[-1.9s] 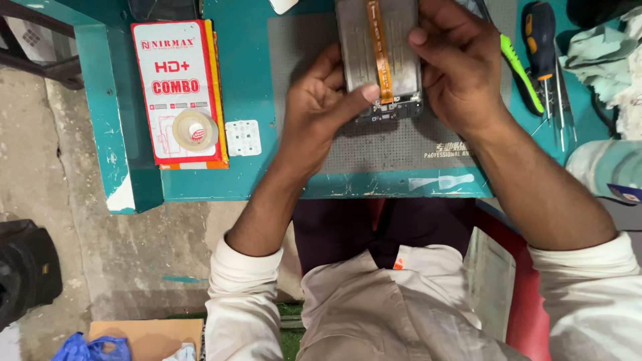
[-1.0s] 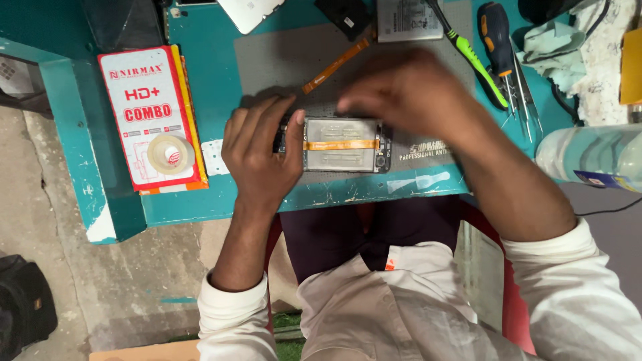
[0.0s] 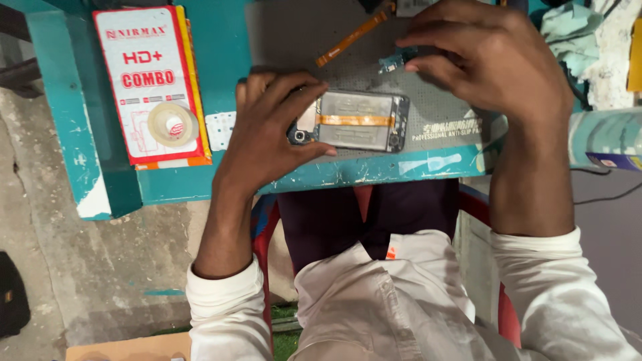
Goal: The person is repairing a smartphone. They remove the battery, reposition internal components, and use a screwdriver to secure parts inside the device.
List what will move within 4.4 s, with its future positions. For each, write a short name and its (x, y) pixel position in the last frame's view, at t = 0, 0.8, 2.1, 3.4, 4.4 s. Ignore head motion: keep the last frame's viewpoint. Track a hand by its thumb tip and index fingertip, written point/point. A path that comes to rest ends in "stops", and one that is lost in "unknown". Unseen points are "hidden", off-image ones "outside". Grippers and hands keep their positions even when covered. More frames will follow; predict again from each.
small blue circuit board: (397, 60) (402, 125) (401, 121) stops
right hand: (413, 72)/(409, 43) (412, 123)/(398, 109) (403, 151)/(410, 119) (401, 139)/(408, 124) (400, 146)/(405, 128)

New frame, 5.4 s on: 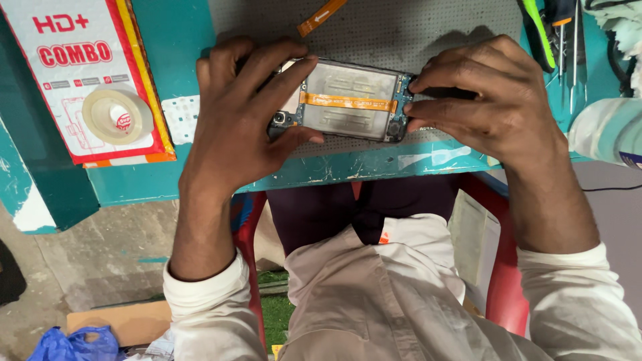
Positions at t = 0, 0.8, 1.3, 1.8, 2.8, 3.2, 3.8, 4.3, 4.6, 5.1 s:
left hand: (322, 143)/(311, 63) (323, 148)/(309, 66) (316, 124)/(297, 92) (298, 101)/(296, 87) (284, 84)/(291, 87) (285, 79)/(293, 78) (283, 86)/(288, 85) (282, 90)/(284, 87) (269, 83)/(281, 86) (275, 93)/(288, 92)

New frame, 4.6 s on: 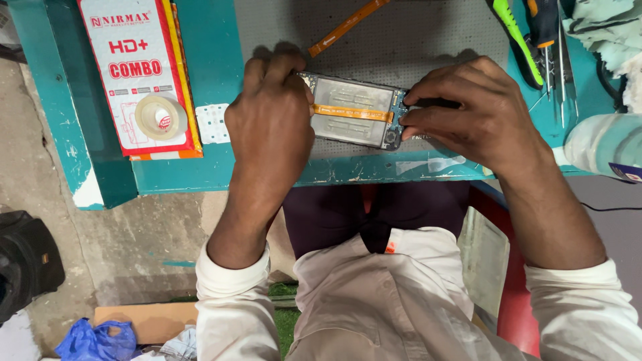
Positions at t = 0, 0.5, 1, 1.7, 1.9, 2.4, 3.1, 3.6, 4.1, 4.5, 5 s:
opened smartphone: (346, 111) (346, 111) (346, 111) (361, 111) (365, 112) (363, 112) (360, 125) (324, 114) (324, 114) (349, 130) (355, 119)
white phone battery: outside outside outside outside outside outside (383, 24) (432, 101) (420, 122) (525, 63) (548, 61)
small blue circuit board: (398, 109) (399, 108) (399, 110) (401, 108) (402, 105) (404, 107) (408, 112) (408, 114) (408, 117) (409, 119) (412, 111)
orange ribbon cable: (352, 112) (353, 113) (355, 118) (368, 111) (370, 111) (361, 111) (363, 120) (349, 118) (333, 115) (364, 119) (365, 111)
left hand: (289, 97)/(299, 99) (293, 106)/(304, 105) (308, 114)/(312, 112) (365, 19)/outside (415, 5)/outside outside (342, 16)/(342, 20) (396, 112)/(399, 76) (371, 135)/(379, 103) (328, 116)/(323, 93) (345, 122)/(335, 105)
right hand: (406, 134)/(411, 124) (408, 135)/(412, 123) (408, 136)/(412, 123) (410, 135)/(416, 123) (412, 135)/(414, 123) (411, 136)/(415, 124) (416, 146)/(422, 123) (440, 110)/(444, 67) (481, 109)/(425, 97) (585, 85)/(494, 55) (577, 122)/(526, 37)

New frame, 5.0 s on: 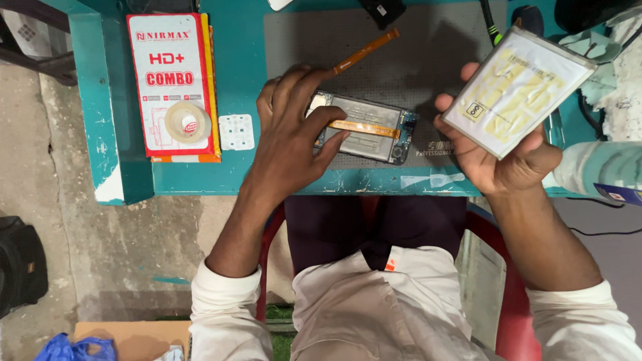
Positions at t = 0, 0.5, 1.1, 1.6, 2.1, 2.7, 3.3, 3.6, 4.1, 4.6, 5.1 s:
opened smartphone: (359, 128) (369, 133) (350, 128) (341, 128) (320, 122) (315, 129) (318, 134) (324, 137) (310, 137) (312, 137) (330, 135)
white phone battery: (517, 92) (471, 122) (483, 100) (372, 56) (347, 118) (343, 126) (341, 134) (344, 135) (335, 139) (345, 134) (360, 131)
orange ribbon cable: (365, 127) (375, 125) (382, 130) (418, 131) hidden hidden hidden hidden hidden hidden hidden
left hand: (347, 136)/(339, 121) (386, 139)/(375, 119) (388, 161)/(381, 136) (402, 180)/(401, 145) (402, 184)/(399, 154) (307, 154)/(292, 132) (318, 150)/(298, 122) (318, 150)/(301, 124) stops
right hand: (542, 139)/(498, 73) (475, 172)/(491, 69) (470, 135)/(519, 27) (368, 94)/(368, 19) (358, 140)/(327, 75) (362, 149)/(331, 96) (364, 171)/(334, 125) (363, 168)/(344, 133) (349, 166)/(327, 125) (354, 168)/(338, 128) (385, 152)/(364, 123)

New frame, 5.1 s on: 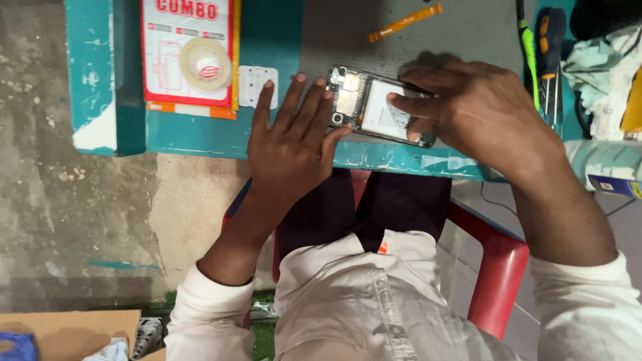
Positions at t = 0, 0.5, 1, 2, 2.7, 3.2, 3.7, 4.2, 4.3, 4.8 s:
white phone battery: (391, 110) (396, 111) (385, 103) (383, 100) (382, 100) (385, 101) (385, 101) (386, 101) (389, 102) (393, 105)
orange ribbon cable: hidden (444, 105) (374, 108) (366, 106) (365, 105) (367, 109) (367, 108) (367, 111) (368, 111) (372, 114)
right hand: (415, 133)/(398, 102) (425, 127)/(413, 68) (362, 159)/(368, 135) (355, 149)/(360, 125) (351, 147)/(356, 125) (354, 144)/(359, 126) (354, 144)/(357, 125) (351, 143)/(352, 122) (354, 141)/(352, 122) (349, 142)/(355, 124)

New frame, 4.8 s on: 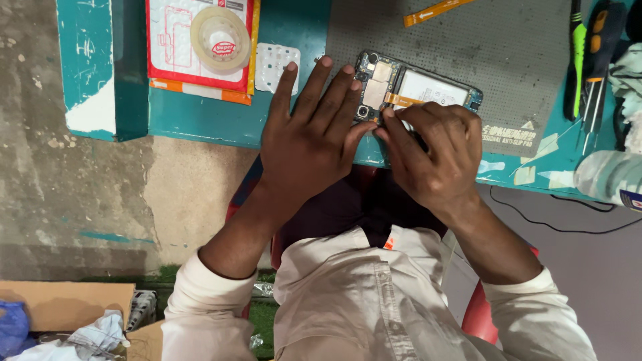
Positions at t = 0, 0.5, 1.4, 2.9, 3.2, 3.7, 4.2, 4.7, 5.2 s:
opened smartphone: (417, 94) (416, 93) (406, 99) (454, 74) (461, 77) (466, 79) (468, 80) (474, 94) (478, 102)
white phone battery: (431, 94) (430, 92) (417, 105) (464, 94) (470, 88) hidden hidden hidden hidden
orange ribbon cable: (406, 101) (405, 97) (413, 103) (460, 84) (461, 90) hidden hidden hidden hidden
left hand: (371, 120)/(354, 87) (372, 122)/(353, 87) (371, 125)/(355, 89) (438, 118)/(433, 102) (441, 128)/(439, 104) (443, 133)/(449, 85) (447, 132)/(449, 85) (445, 148)/(448, 90) (441, 153)/(446, 103)
right hand: (375, 130)/(386, 111) (373, 129)/(382, 110) (397, 152)/(425, 67) (443, 91)/(472, 20) (445, 99)/(479, 29) (450, 105)/(483, 40) (451, 105)/(480, 51) (458, 119)/(490, 64) (462, 128)/(498, 70)

